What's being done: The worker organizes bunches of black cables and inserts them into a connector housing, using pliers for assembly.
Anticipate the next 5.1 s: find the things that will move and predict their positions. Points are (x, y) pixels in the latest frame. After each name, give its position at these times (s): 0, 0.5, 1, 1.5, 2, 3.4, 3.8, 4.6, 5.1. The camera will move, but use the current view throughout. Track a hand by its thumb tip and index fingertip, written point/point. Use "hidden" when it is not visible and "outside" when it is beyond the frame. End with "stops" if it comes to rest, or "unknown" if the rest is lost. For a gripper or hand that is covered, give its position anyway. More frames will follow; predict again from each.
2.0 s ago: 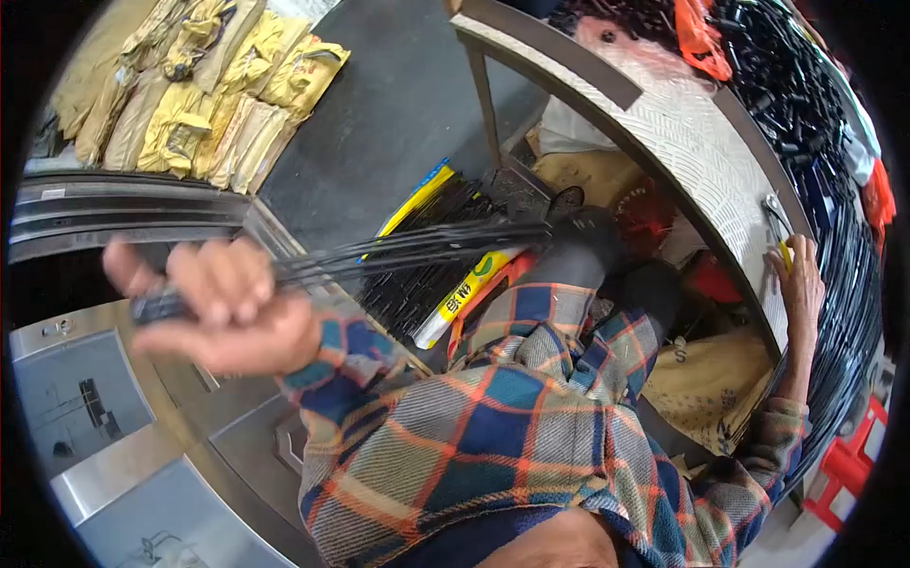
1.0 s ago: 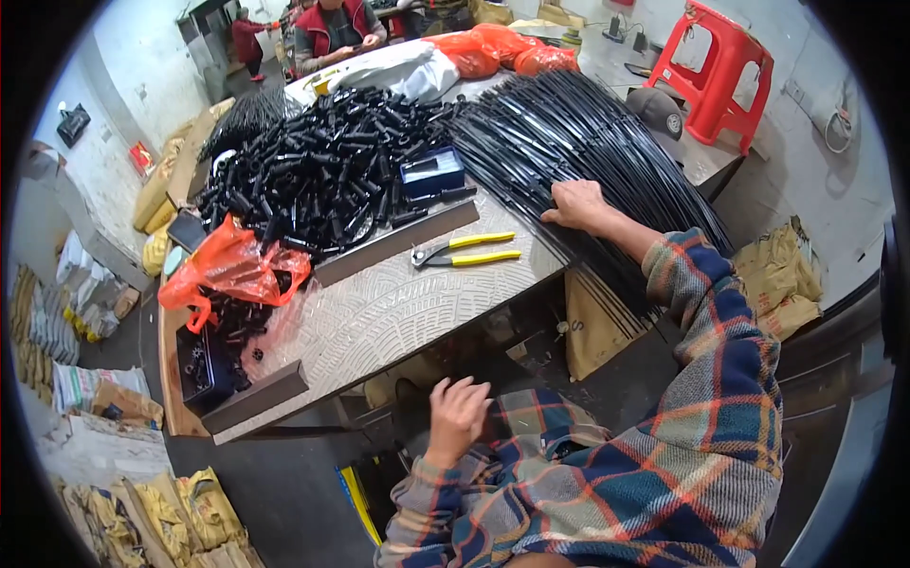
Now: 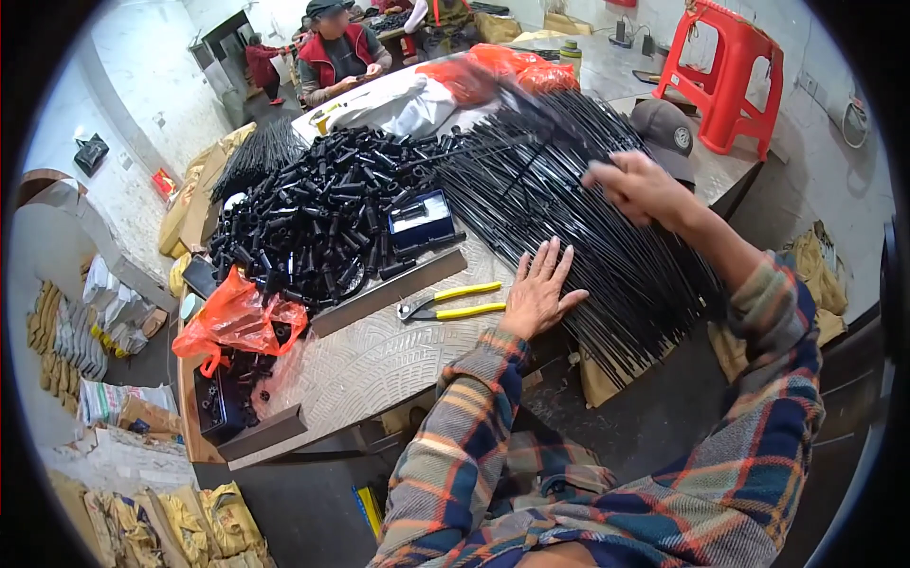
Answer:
bunch of black umbrella ribs: (576, 142) (472, 86) (373, 159) (340, 285) (334, 285) (354, 316) (349, 314) (338, 310) (342, 321)
single black umbrella rib: hidden hidden hidden hidden hidden hidden hidden (526, 195) (435, 252)
left hand: (585, 294)/(568, 248) (543, 421)/(537, 400) (409, 311)/(374, 271) (318, 254)/(344, 242) (304, 269)/(328, 271) (352, 288)/(364, 264) (351, 286)/(363, 270) (328, 277)/(346, 265) (332, 291)/(359, 279)
right hand: (591, 173)/(597, 191) outside/(440, 4) (354, 181)/(370, 192) (372, 334)/(370, 334) (351, 312)/(352, 314) (371, 335)/(371, 333) (376, 314)/(383, 313) (508, 128)/(487, 142) (412, 232)/(418, 245)

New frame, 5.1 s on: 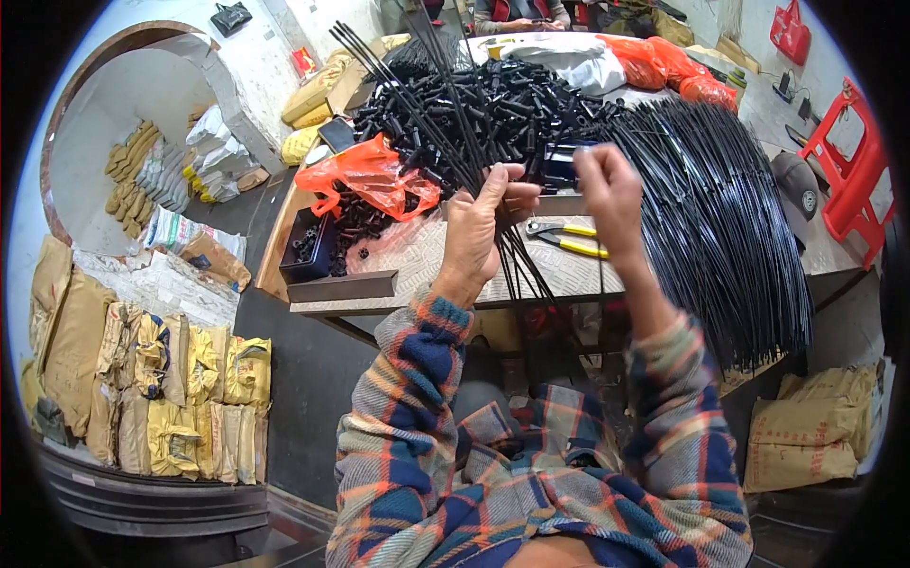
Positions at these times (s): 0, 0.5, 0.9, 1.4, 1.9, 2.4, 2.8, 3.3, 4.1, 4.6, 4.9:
bunch of black umbrella ribs: (491, 199) (476, 206) (506, 197) (456, 207) (471, 213) (485, 219) (483, 223) (484, 223) (517, 242) (524, 258) (487, 302)
single black umbrella rib: (591, 177) (672, 195) hidden hidden hidden hidden hidden hidden hidden hidden hidden
left hand: (495, 169)/(520, 172) (486, 175)/(509, 175) (504, 171)/(530, 160) (466, 184)/(493, 171) (479, 189)/(508, 180) (495, 195)/(519, 184) (494, 195)/(518, 185) (494, 195)/(515, 183) (526, 232)/(535, 206) (503, 222)/(517, 215) (452, 241)/(470, 197)
right hand: (580, 152)/(578, 166) (659, 180)/(665, 185) (518, 257)/(518, 239) (513, 252)/(501, 225) (517, 257)/(514, 236) (526, 254)/(526, 247) (532, 229)/(535, 241) (524, 237)/(535, 241) (545, 306)/(521, 307) (526, 310)/(511, 307) (497, 344)/(488, 343)

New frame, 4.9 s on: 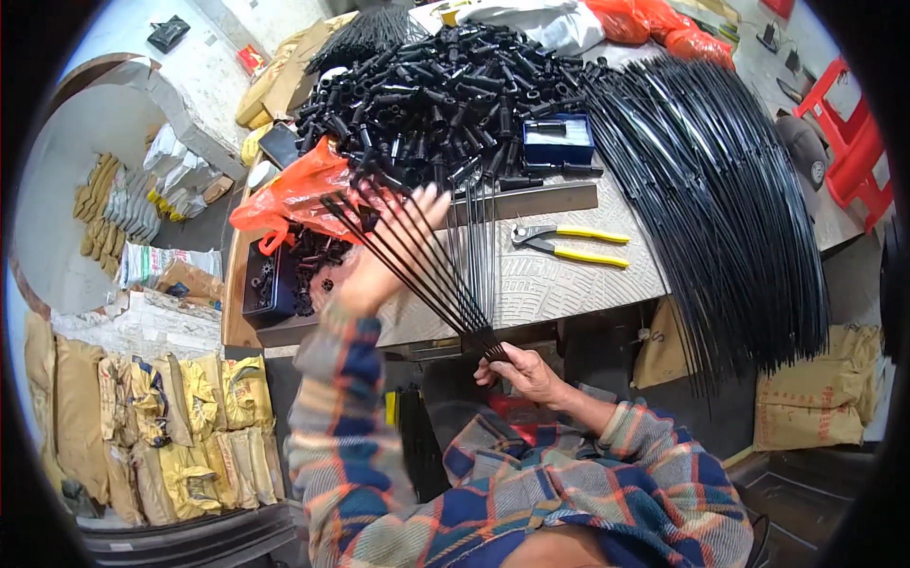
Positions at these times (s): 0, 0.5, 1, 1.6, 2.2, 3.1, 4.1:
bunch of black umbrella ribs: (476, 319) (483, 301) (491, 292) (488, 291) (480, 308) (496, 320) (485, 334)
left hand: (426, 252)/(439, 198) (510, 339)/(500, 274) (503, 328)/(510, 273) (482, 305)/(496, 265) (466, 311)/(489, 271) (480, 308)/(511, 270) (511, 358)/(497, 290)
right hand: (493, 366)/(483, 366) (500, 339)/(491, 316) (560, 127)/(562, 127) (529, 138)/(526, 139) (515, 184)/(497, 180) (506, 177)/(500, 164) (556, 113)/(552, 112)

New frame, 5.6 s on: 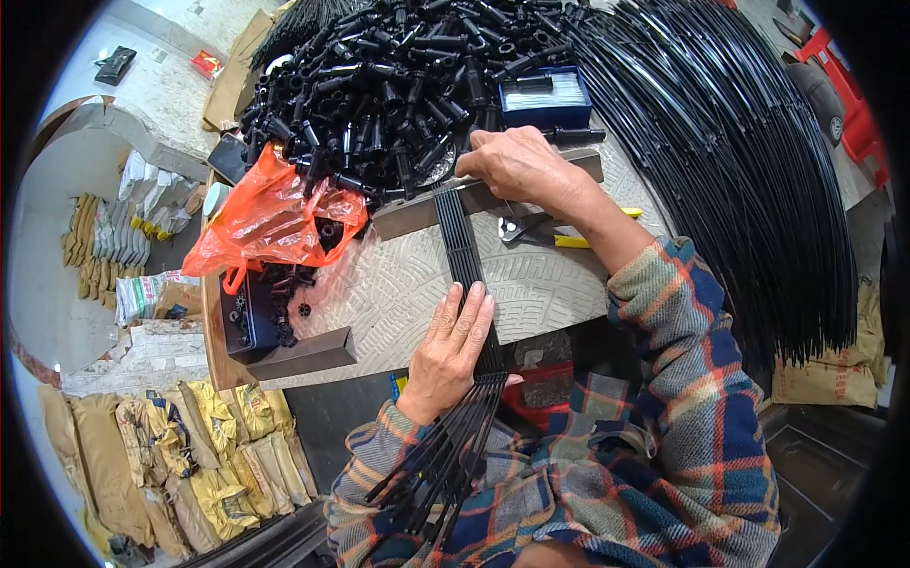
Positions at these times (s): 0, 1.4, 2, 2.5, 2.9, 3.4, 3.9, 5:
bunch of black umbrella ribs: hidden (488, 342) (497, 302) (467, 411) (457, 414) (464, 403) (463, 396) (490, 400)
thin silver wire: hidden hidden hidden (514, 459) (490, 417) (511, 431) (456, 460) hidden
right hand: (478, 171)/(466, 172) (480, 122)/(480, 119) (534, 67)/(531, 68) (552, 451)/(536, 471) (528, 411)/(497, 427) (555, 413)/(517, 442) (530, 437)/(466, 466) (687, 483)/(690, 453)

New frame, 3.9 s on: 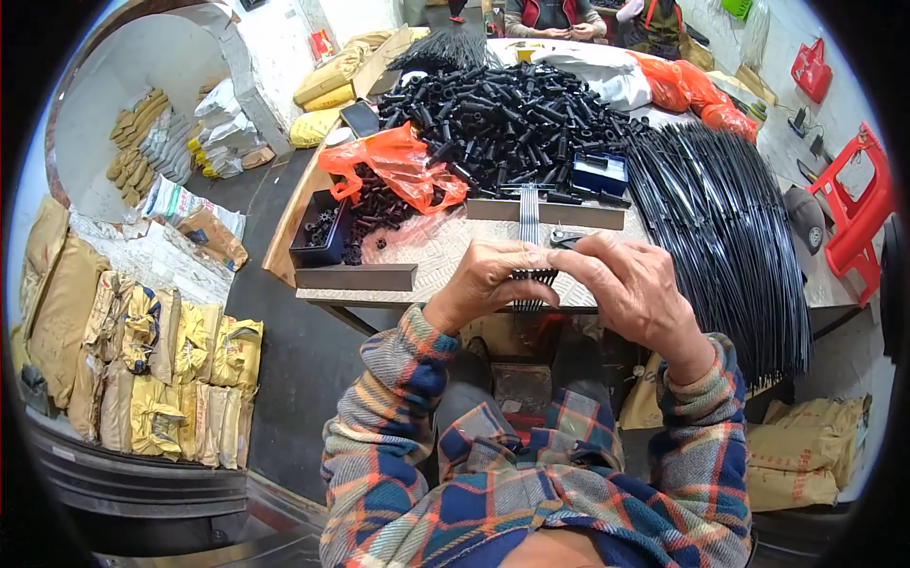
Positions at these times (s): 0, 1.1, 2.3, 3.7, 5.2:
bunch of black umbrella ribs: (530, 275) (522, 328) (541, 403) (518, 398) (513, 418)
thin silver wire: (528, 189) hidden (550, 373) (501, 317) (499, 321)
thin silver wire: (540, 270) hidden hidden (511, 318) (507, 320)
left hand: (551, 300)/(554, 266) (498, 315)/(485, 309) (523, 410)/(561, 397) (511, 337)/(524, 351) (494, 338)/(516, 344)
right hand: (581, 271)/(558, 251) (658, 466)/(661, 435) (569, 362)/(548, 341) (417, 223)/(417, 222) (466, 247)/(464, 235)

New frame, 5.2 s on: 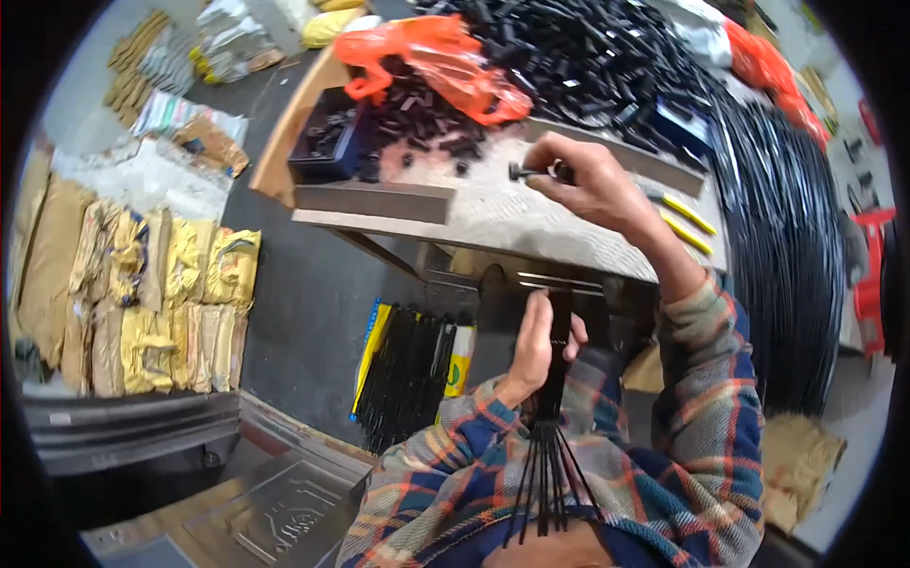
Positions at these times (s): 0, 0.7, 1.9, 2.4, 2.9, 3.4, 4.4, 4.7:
bunch of black umbrella ribs: (549, 398) (575, 426) stops
thin silver wire: (560, 287) (606, 324) (611, 340) (611, 334) (609, 333) (603, 328) (582, 330) (579, 330)
thin silver wire: (560, 278) (606, 317) (610, 334) (611, 326) (606, 327) (602, 320) (587, 323) (586, 322)
small black plastic notched cap: (523, 172) (603, 289) (591, 315) (591, 312) (596, 318) (575, 309) (556, 316) (558, 313)
black plastic runner tube: (564, 173) (640, 275) (611, 283) (608, 286) (614, 285) (637, 303) (615, 347) (603, 355)
left hand: (542, 298)/(564, 309) (591, 342)/(589, 336) (593, 359)/(580, 322) (593, 353)/(580, 327) (590, 353)/(580, 329) (582, 343)/(571, 313) (562, 342)/(546, 327) (562, 335)/(556, 317)
right hand: (531, 183)/(530, 166) (611, 281)/(596, 266) (581, 291)/(596, 293) (574, 306)/(597, 299) (584, 312)/(598, 302) (636, 281)/(613, 278) (574, 352)/(570, 340) (568, 348)/(578, 319)

